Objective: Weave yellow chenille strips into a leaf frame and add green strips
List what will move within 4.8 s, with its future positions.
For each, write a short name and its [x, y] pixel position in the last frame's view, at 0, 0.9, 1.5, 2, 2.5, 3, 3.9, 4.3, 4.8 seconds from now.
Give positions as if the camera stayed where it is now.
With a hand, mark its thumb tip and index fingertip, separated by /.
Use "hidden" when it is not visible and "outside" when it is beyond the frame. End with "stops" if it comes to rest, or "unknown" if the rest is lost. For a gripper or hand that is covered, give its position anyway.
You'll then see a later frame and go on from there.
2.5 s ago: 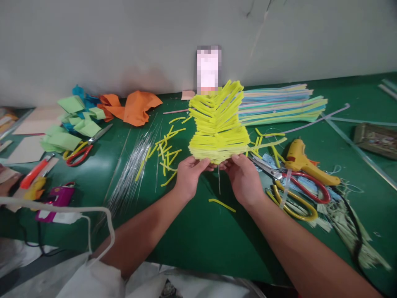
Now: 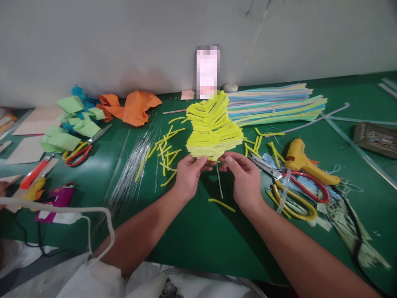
yellow chenille leaf on wire stem: [212, 130] [218, 133] [218, 132] [219, 127] [220, 128] [227, 131] [233, 128] stops
left hand: [208, 156]/[209, 153] [208, 155]/[208, 157] [208, 156]/[208, 158] [210, 159]/[211, 158] [212, 160]/[210, 156] [215, 162]/[212, 155] [210, 160]/[207, 157] [208, 164]/[208, 163] [205, 165]/[207, 162]
right hand: [227, 156]/[225, 155] [224, 161]/[226, 153] [225, 161]/[224, 161] [223, 163]/[220, 166] [222, 159]/[221, 169] [216, 161]/[218, 166] [223, 157]/[225, 162] [221, 157]/[225, 163] [219, 159]/[221, 163]

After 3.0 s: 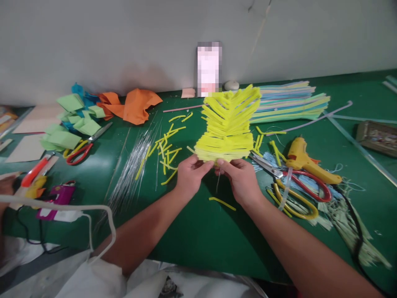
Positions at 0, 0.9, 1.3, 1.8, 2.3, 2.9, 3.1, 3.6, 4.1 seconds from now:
yellow chenille leaf on wire stem: [228, 129] [234, 126] [232, 127] [233, 127] [234, 128] [227, 129] [235, 128] stops
left hand: [216, 161]/[213, 154] [210, 159]/[208, 156] [208, 163]/[209, 162] [206, 163]/[207, 161] [206, 161]/[204, 160] [206, 165]/[208, 163] [205, 163]/[200, 156] [213, 160]/[213, 163] [213, 158]/[214, 164]
right hand: [217, 160]/[219, 165] [223, 155]/[225, 161] [221, 156]/[225, 162] [220, 158]/[221, 162] [217, 160]/[218, 162] [213, 164]/[214, 169] [219, 158]/[219, 163] stops

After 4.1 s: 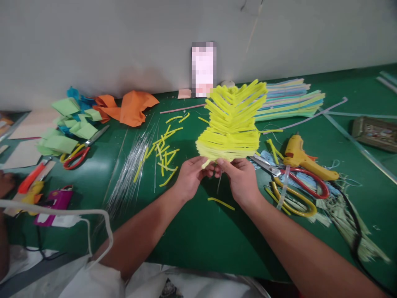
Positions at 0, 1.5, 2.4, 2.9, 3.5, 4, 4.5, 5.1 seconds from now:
yellow chenille leaf on wire stem: [231, 127] [223, 128] [222, 126] [221, 125] [226, 127] [227, 128] [200, 136] [212, 133]
left hand: [210, 158]/[212, 164] [206, 158]/[204, 160] [206, 156]/[208, 156] [207, 155]/[207, 157] [208, 154]/[209, 162] [208, 158]/[208, 165] [216, 164]/[217, 163] [211, 160]/[206, 162]
right hand: [216, 158]/[217, 164] [215, 159]/[214, 172] [218, 161]/[218, 165] [214, 161]/[216, 159] [215, 161]/[215, 164] [209, 168]/[208, 160] [213, 169]/[215, 162] [217, 160]/[222, 153]

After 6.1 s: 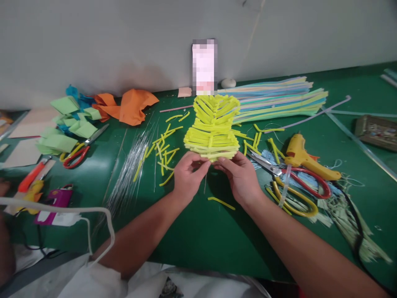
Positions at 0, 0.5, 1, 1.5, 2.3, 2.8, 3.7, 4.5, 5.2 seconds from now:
left hand: [210, 162]/[208, 162] [211, 157]/[205, 158] [213, 160]/[209, 160] [209, 161]/[206, 162] [209, 164]/[206, 167] [212, 165]/[204, 170] [210, 159]/[208, 158] [214, 162]/[210, 161] [213, 160]/[213, 156]
right hand: [219, 158]/[220, 151] [219, 156]/[220, 152] [218, 156]/[218, 159] [215, 163]/[215, 166] [218, 162]/[216, 166] [218, 167]/[217, 170] [220, 156]/[224, 159] [219, 164]/[219, 165] [219, 163]/[215, 162]

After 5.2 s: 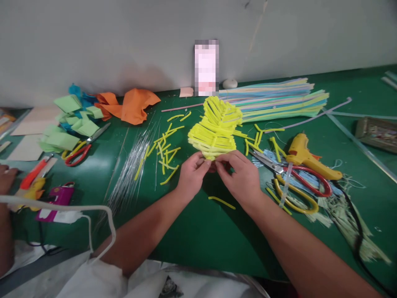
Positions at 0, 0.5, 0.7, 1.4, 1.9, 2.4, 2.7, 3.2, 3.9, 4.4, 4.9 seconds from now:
yellow chenille leaf on wire stem: [216, 130] [225, 126] [223, 125] [219, 120] [216, 120] [218, 124] [217, 122] [205, 145] [206, 136] [205, 144] [204, 146]
left hand: [215, 160]/[214, 155] [214, 161]/[212, 162] [214, 161]/[210, 157] [213, 160]/[203, 159] [214, 161]/[205, 160] [217, 165]/[212, 159] [219, 165]/[213, 159] [207, 154]/[211, 162] [199, 152]/[211, 171] [216, 165]/[215, 159] [207, 159]/[208, 153]
right hand: [220, 162]/[216, 162] [220, 163]/[219, 164] [220, 163]/[218, 164] [219, 162]/[217, 161] [219, 156]/[219, 161] [217, 158]/[217, 160] [216, 160]/[218, 159] [218, 157]/[217, 161] [229, 150]/[226, 156] [225, 154]/[226, 165] [224, 160]/[222, 165]

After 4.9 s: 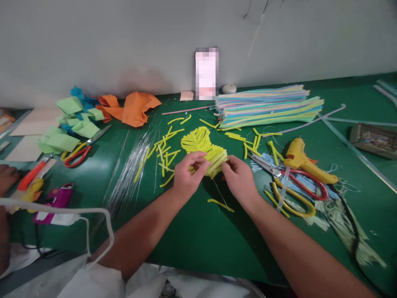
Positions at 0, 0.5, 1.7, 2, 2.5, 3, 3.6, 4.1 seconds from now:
yellow chenille leaf on wire stem: [203, 149] [198, 153] stops
left hand: [207, 162]/[207, 156] [210, 163]/[212, 162] [212, 168]/[212, 167] [210, 167]/[212, 167] [210, 168]/[212, 168] [210, 167]/[216, 167] [212, 168]/[215, 167] [215, 168]/[215, 168]
right hand: [223, 163]/[221, 168] [217, 170]/[210, 168] [223, 169]/[217, 163] [218, 168]/[217, 164] [220, 161]/[222, 168] [223, 161]/[224, 167] [222, 160]/[221, 163] [299, 147]/[308, 133]

